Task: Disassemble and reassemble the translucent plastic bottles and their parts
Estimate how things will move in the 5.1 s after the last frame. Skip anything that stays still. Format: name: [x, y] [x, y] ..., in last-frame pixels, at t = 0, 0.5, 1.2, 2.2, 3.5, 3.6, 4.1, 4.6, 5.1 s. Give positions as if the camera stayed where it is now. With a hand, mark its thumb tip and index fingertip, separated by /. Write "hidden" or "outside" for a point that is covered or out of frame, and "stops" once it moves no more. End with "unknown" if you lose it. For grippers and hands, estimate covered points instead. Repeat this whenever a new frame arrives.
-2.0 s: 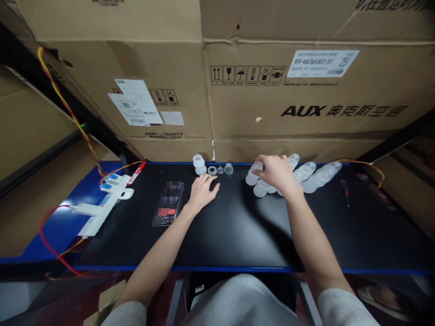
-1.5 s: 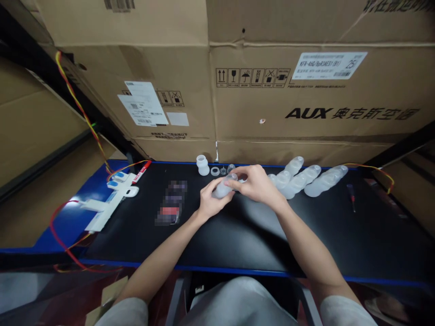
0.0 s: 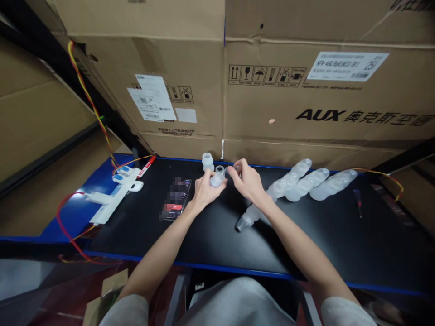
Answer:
translucent plastic bottle: [217, 179] [218, 185] [217, 183] [210, 174] [205, 171] stops
translucent plastic bottle: [251, 216] [251, 216] [251, 216] [251, 216] [251, 216] [251, 216] [251, 216] [251, 216] [261, 226]
clear dome cap: [241, 225] [241, 225] [241, 225] [241, 225] [241, 225] [241, 225] [241, 225] [241, 225] [280, 237]
translucent screw ring: [220, 171] [223, 183] [224, 180] [232, 175] [225, 176] [223, 177] [223, 182] [218, 178] [218, 178]
left hand: [225, 181]/[215, 178] [227, 188]/[219, 170] [229, 187]/[221, 177] [217, 175]/[210, 170] [230, 183]/[225, 171] [229, 183]/[224, 172] [224, 185]/[220, 180] [221, 184]/[223, 179] [257, 234]/[260, 223]
right hand: [228, 170]/[233, 170] [225, 183]/[224, 177] [230, 178]/[224, 179] [238, 176]/[230, 174] [231, 172]/[235, 176] [233, 168]/[236, 172] [235, 174]/[235, 173] [229, 175]/[225, 172] [230, 167]/[226, 164]

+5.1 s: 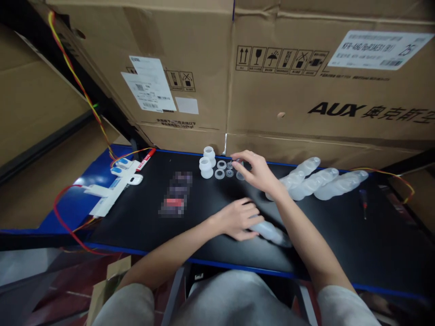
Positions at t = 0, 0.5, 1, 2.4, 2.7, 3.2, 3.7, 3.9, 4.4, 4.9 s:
translucent plastic bottle: [266, 230] [242, 201] [237, 197] [221, 201] [223, 204] [206, 223] [205, 193] [205, 190] [206, 191] [212, 190]
clear dome cap: [285, 241] [253, 198] hidden hidden hidden [243, 183] hidden hidden hidden hidden
translucent screw ring: hidden hidden hidden hidden hidden [217, 213] [207, 178] [207, 176] [208, 178] [221, 185]
clear silicone nipple: hidden hidden hidden hidden hidden [224, 211] [231, 176] [228, 179] [230, 180] hidden
left hand: [258, 233]/[262, 222] [243, 209]/[243, 190] [244, 200]/[244, 185] [228, 201]/[228, 195] [222, 196]/[225, 199] [214, 198]/[222, 231] [202, 175]/[218, 182] [201, 176]/[215, 178] [217, 183]/[215, 183] [223, 195]/[220, 188]
right hand: [234, 164]/[229, 160] [256, 189]/[253, 182] [238, 185]/[249, 194] [223, 190]/[232, 200] [223, 195]/[230, 201] [225, 206]/[230, 210] [234, 181]/[234, 177] [231, 182]/[229, 179] [236, 179]/[228, 171] [219, 190]/[219, 180]

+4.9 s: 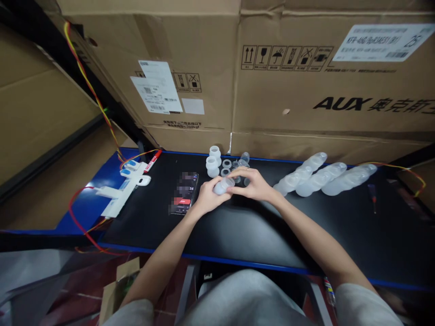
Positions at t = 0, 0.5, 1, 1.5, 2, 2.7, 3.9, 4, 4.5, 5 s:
translucent plastic bottle: [222, 187] [207, 177] [210, 176] [209, 174] stops
translucent plastic bottle: [286, 185] [286, 185] [286, 185] [286, 185] [285, 186] [242, 199] [226, 185] [225, 185] [233, 189] [226, 191]
clear dome cap: hidden hidden hidden hidden hidden [263, 191] [245, 187] hidden hidden hidden
left hand: [231, 193]/[228, 186] [214, 175]/[209, 171] [216, 176]/[207, 167] [216, 175]/[199, 163] [218, 181]/[204, 168] [249, 210]/[246, 192] [233, 193]/[229, 182] [232, 193]/[228, 182] [236, 195]/[231, 183] [226, 199]/[226, 188]
right hand: [228, 188]/[227, 177] [230, 186]/[231, 185] [237, 180]/[235, 177] [246, 183]/[246, 179] [278, 182]/[275, 168] [250, 203]/[242, 194] [241, 185]/[238, 178] [240, 182]/[232, 176] [246, 183]/[226, 184] [251, 184]/[235, 184]

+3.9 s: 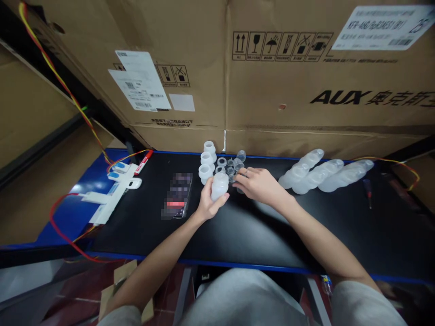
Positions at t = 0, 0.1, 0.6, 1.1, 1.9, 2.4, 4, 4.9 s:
translucent plastic bottle: [220, 187] [219, 188] [226, 191] [220, 193] [211, 191] stops
left hand: [228, 195]/[223, 183] [227, 195]/[222, 183] [231, 196]/[226, 183] [221, 200]/[221, 189] [237, 231]/[246, 219] [295, 225]/[286, 215] [316, 198]/[334, 183] [312, 209]/[318, 190]
right hand: [237, 186]/[233, 178] [235, 183]/[226, 176] [240, 185]/[219, 188] [245, 185]/[229, 187] [238, 241]/[244, 244] [256, 224]/[244, 226] [286, 216]/[258, 176] [306, 167]/[264, 155]

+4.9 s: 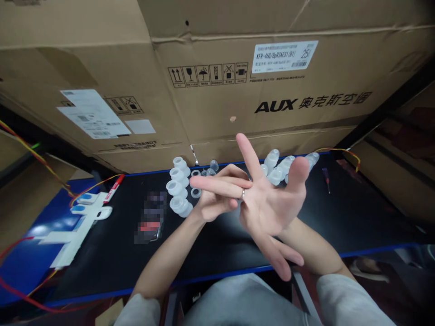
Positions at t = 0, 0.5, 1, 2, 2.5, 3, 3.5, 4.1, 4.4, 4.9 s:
translucent plastic bottle: [260, 177] [260, 177] [260, 177] [260, 177] [260, 177] [260, 177] [244, 196] [223, 230] [218, 230] [219, 222]
clear dome cap: [263, 170] [263, 170] [263, 170] [263, 170] [263, 170] [263, 170] [250, 194] [238, 207] [232, 207] [225, 198]
translucent screw ring: hidden hidden hidden hidden hidden hidden hidden [232, 216] [227, 215] [224, 206]
left hand: [241, 209]/[253, 190] [237, 198]/[243, 193] [238, 197]/[240, 200] [247, 205]/[246, 199] [190, 218]/[193, 219] [197, 217]/[198, 212] [238, 216]/[233, 196] [228, 236]/[239, 227] [215, 225]/[239, 229] [224, 220]/[234, 211]
right hand: [238, 172]/[211, 166] [237, 166]/[215, 155] [230, 166]/[214, 157] [234, 178]/[209, 194] [222, 199]/[216, 189] [232, 189]/[226, 178] [240, 196]/[243, 188] [238, 210]/[231, 201] [237, 205]/[230, 198] [230, 195]/[229, 186]

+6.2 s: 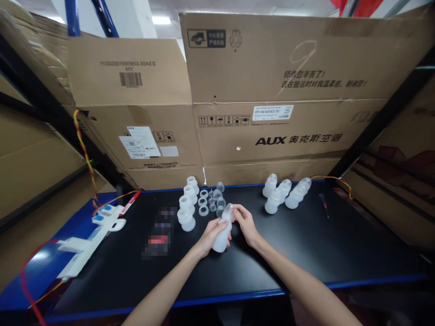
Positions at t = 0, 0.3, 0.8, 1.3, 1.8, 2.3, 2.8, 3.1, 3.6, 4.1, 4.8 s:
translucent plastic bottle: [222, 235] [223, 236] [224, 249] [208, 229] [219, 233] [216, 235] [196, 242] [196, 239] [194, 236] [182, 240] [179, 228]
clear dome cap: [228, 213] [230, 213] [256, 193] [226, 220] stops
translucent screw ring: [226, 220] [228, 219] [233, 232] [212, 217] [226, 232] [224, 233] [201, 237] [202, 235] [199, 233] [204, 219] [201, 221]
clear silicone nipple: hidden hidden [239, 223] [214, 211] [230, 229] [240, 203] [211, 214] [210, 214] hidden hidden [207, 217]
left hand: [229, 221]/[229, 226] [228, 218]/[231, 224] [233, 235]/[235, 238] [208, 220]/[216, 217] [229, 239]/[228, 219] [227, 240]/[225, 223] [205, 245]/[201, 228] [207, 241]/[200, 231] [205, 237]/[195, 228] [191, 234]/[183, 229] [188, 231]/[167, 226]
right hand: [232, 209]/[229, 210] [234, 210]/[230, 202] [260, 193]/[256, 187] [227, 221]/[227, 209] [228, 229]/[237, 239] [241, 203]/[240, 210] [212, 216]/[214, 211] [213, 212]/[213, 210] [191, 245]/[201, 235] [206, 224]/[208, 223] [216, 199]/[216, 190]

